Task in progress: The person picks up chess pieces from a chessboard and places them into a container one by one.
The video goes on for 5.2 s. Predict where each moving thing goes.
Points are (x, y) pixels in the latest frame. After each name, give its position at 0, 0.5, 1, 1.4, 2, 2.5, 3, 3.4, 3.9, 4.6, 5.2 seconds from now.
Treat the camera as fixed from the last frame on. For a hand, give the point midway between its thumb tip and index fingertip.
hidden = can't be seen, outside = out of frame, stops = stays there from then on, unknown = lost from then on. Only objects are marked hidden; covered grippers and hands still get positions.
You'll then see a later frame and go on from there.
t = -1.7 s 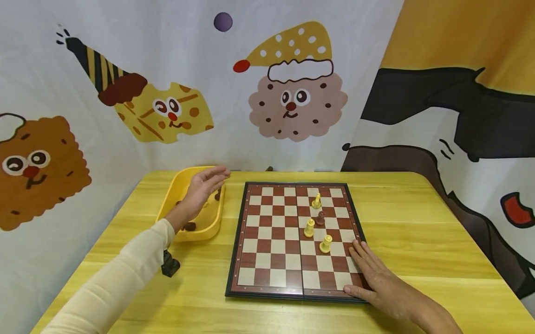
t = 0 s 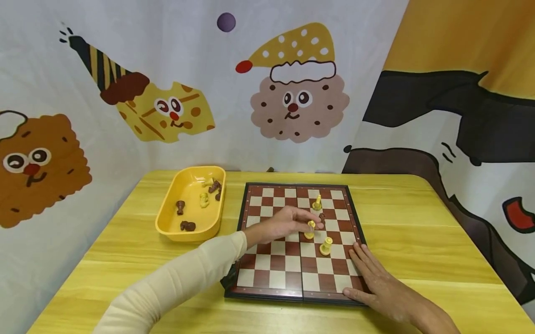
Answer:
cream chess rook: (310, 230) (311, 229) (310, 230) (304, 219) (280, 207) (258, 201) (226, 192) (207, 189) (211, 200) stops
left hand: (320, 227) (319, 229) (318, 228) (311, 216) (287, 205) (264, 198) (232, 189) (211, 186) (199, 178) (203, 176) (223, 183)

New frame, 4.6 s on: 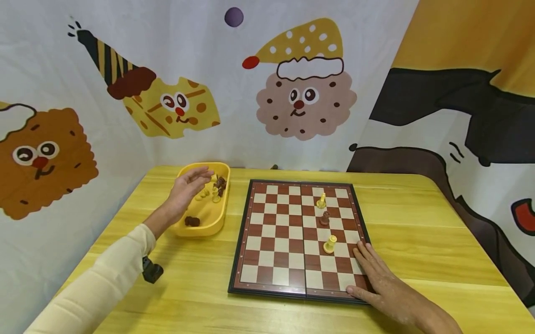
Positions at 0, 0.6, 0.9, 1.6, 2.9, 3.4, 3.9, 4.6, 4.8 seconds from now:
cream chess rook: (330, 244) (330, 244) (330, 244) (330, 244) (332, 245) (328, 234) (299, 218) (248, 203) (232, 195)
left hand: (208, 172) (228, 180) (239, 185) (297, 215) (340, 244) (335, 231) (306, 217) (254, 198) (236, 192)

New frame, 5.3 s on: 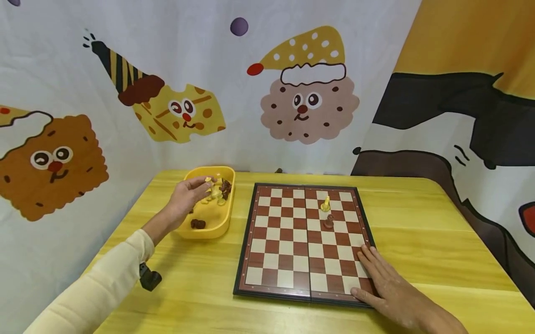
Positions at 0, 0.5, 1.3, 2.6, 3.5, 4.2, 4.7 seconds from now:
dark brown chess piece: (329, 221) (329, 221) (329, 221) (330, 222) (329, 222) (316, 212) (298, 202)
left hand: (211, 180) (209, 180) (267, 190) (335, 219) (337, 220) (323, 210) (304, 200)

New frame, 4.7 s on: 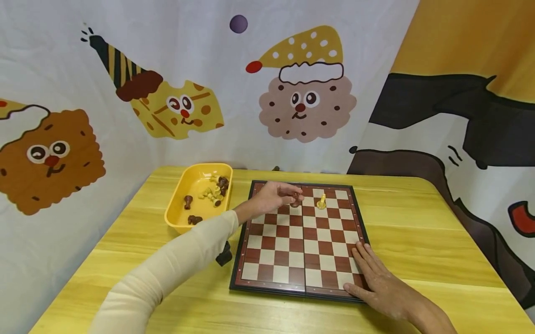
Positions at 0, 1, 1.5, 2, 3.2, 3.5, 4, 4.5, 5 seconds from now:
dark brown chess piece: (295, 199) (224, 185) (201, 209) stops
left hand: (301, 198) (227, 179) (221, 172) (241, 178) (304, 192) (314, 196) (328, 199) (331, 197) (322, 191)

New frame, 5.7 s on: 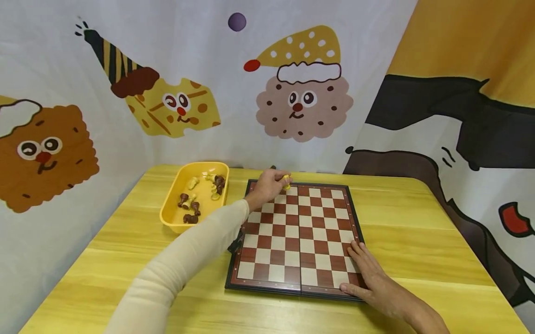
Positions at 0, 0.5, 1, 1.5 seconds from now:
cream chess bishop: (286, 181) (265, 175) (240, 162) (211, 162)
left hand: (294, 177) (271, 173) (248, 159) (219, 160)

